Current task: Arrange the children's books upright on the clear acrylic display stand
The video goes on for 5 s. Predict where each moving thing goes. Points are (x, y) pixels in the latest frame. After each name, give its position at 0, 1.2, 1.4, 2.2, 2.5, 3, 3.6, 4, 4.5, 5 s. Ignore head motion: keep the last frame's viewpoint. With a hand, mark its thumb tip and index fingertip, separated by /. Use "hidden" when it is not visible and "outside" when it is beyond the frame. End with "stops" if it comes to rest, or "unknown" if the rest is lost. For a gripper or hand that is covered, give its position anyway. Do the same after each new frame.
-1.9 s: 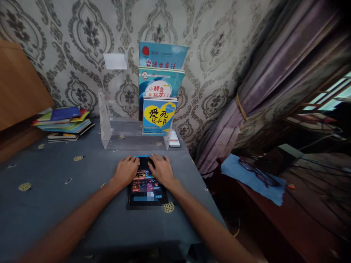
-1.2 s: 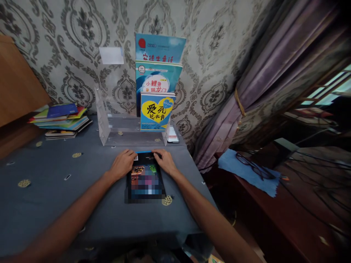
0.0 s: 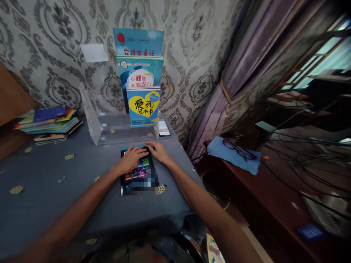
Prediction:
blue Earth book with black back cover: (138, 169) (137, 167) (135, 168) (124, 163) stops
left hand: (137, 158)/(149, 154) (154, 191)/(156, 169) (149, 191)/(154, 173) (136, 172)/(133, 169) (142, 167)/(138, 162) (142, 164)/(138, 164) stops
right hand: (148, 146)/(143, 144) (148, 147)/(144, 144) (148, 146)/(144, 143) (146, 150)/(145, 154) (147, 153)/(146, 158) (148, 151)/(145, 155) stops

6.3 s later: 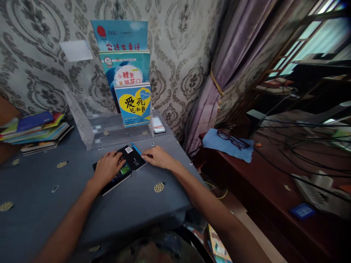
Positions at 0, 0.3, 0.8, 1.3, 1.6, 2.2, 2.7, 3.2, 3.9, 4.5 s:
blue Earth book with black back cover: (119, 167) (119, 168) (122, 172) (127, 161) stops
left hand: (124, 160)/(122, 155) (122, 160)/(119, 157) (119, 160)/(114, 159) (114, 152)/(113, 154) (121, 155)/(118, 156) (136, 176)/(136, 168) (135, 174)/(137, 169) (135, 173)/(137, 169) (136, 176)/(137, 169) (119, 163)/(119, 156)
right hand: (142, 157)/(143, 161) (141, 161)/(137, 157) (135, 161)/(132, 154) (131, 150)/(130, 144) (131, 149)/(131, 143) (136, 153)/(132, 148) (145, 164)/(139, 164) (144, 165)/(138, 165) (142, 175)/(139, 177) (142, 176)/(142, 179)

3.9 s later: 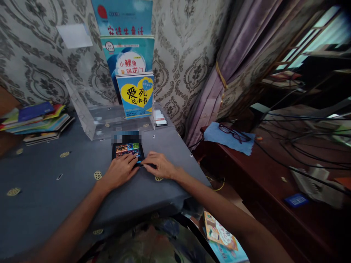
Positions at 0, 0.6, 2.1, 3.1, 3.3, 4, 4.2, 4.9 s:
blue Earth book with black back cover: (128, 150) (128, 152) (129, 155) stops
left hand: (138, 166)/(138, 160) (121, 154)/(121, 148) (126, 145)/(125, 141) (135, 147)/(141, 143) (138, 153)/(145, 149) (141, 165)/(151, 165) (141, 168)/(150, 166) (110, 169)/(129, 162)
right hand: (144, 165)/(140, 167) (144, 166)/(143, 169) (148, 163)/(149, 167) (148, 161)/(148, 165) (148, 161)/(147, 164) (150, 157)/(148, 161) (149, 159)/(147, 164) (149, 161)/(148, 165)

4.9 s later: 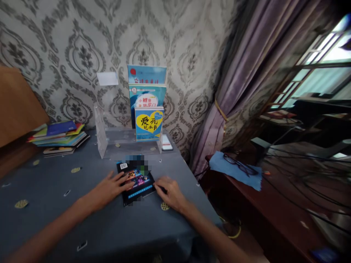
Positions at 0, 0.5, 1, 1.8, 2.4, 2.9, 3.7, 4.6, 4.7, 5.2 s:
blue Earth book with black back cover: (135, 180) (138, 179) (139, 179) (146, 175) (144, 177) (144, 180) (143, 182) (132, 185) stops
left hand: (115, 190)/(135, 185) (126, 182)/(142, 179) (130, 183)/(143, 180) (133, 169)/(129, 176) (136, 165)/(133, 171) (131, 165)/(134, 163) (130, 165)/(132, 161) (153, 175)/(147, 171) (154, 179)/(148, 172) (152, 174)/(148, 175)
right hand: (156, 186)/(154, 190) (157, 186)/(155, 191) (158, 186)/(155, 190) (160, 188)/(158, 186) (155, 169)/(159, 175) (158, 171)/(158, 174) (137, 170)/(138, 161) (155, 161)/(150, 159) (156, 161)/(151, 159) (157, 158)/(153, 157)

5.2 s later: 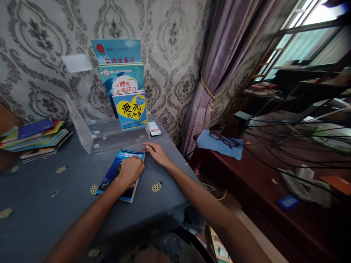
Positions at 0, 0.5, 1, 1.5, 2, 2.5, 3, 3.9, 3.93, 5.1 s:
left hand: (141, 161)/(138, 163) (141, 161)/(138, 163) (141, 161)/(138, 163) (142, 163)/(138, 162) (135, 186)/(138, 168) (131, 195)/(135, 173) (136, 192)/(136, 175) (132, 185)/(136, 183) (132, 185)/(136, 182) (105, 202)/(113, 192)
right hand: (145, 145)/(141, 145) (145, 144)/(141, 145) (146, 142)/(143, 143) (143, 152)/(141, 151) (140, 157)/(138, 154) (139, 156)/(135, 154) (141, 167)/(134, 166) (143, 180)/(136, 179) (143, 180)/(136, 179) (140, 192)/(135, 192)

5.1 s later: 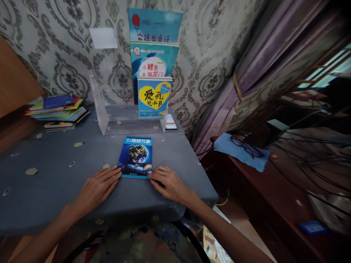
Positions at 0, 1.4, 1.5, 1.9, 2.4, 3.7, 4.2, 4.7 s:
blue Earth book with black back cover: (135, 156) (137, 152) (138, 152) (139, 156) (141, 156) (143, 154) (137, 144) (139, 138)
left hand: (117, 182)/(124, 174) (127, 144)/(129, 140) (126, 142)/(127, 138) (128, 141)/(128, 137) (130, 142)/(131, 137) (136, 151)/(139, 146) (129, 142)/(130, 139) (131, 139)/(132, 135)
right hand: (151, 181)/(146, 179) (144, 149)/(142, 142) (144, 150)/(142, 142) (144, 151)/(141, 141) (149, 140)/(148, 136) (152, 137)/(150, 136) (147, 143)/(144, 143) (151, 141)/(149, 140)

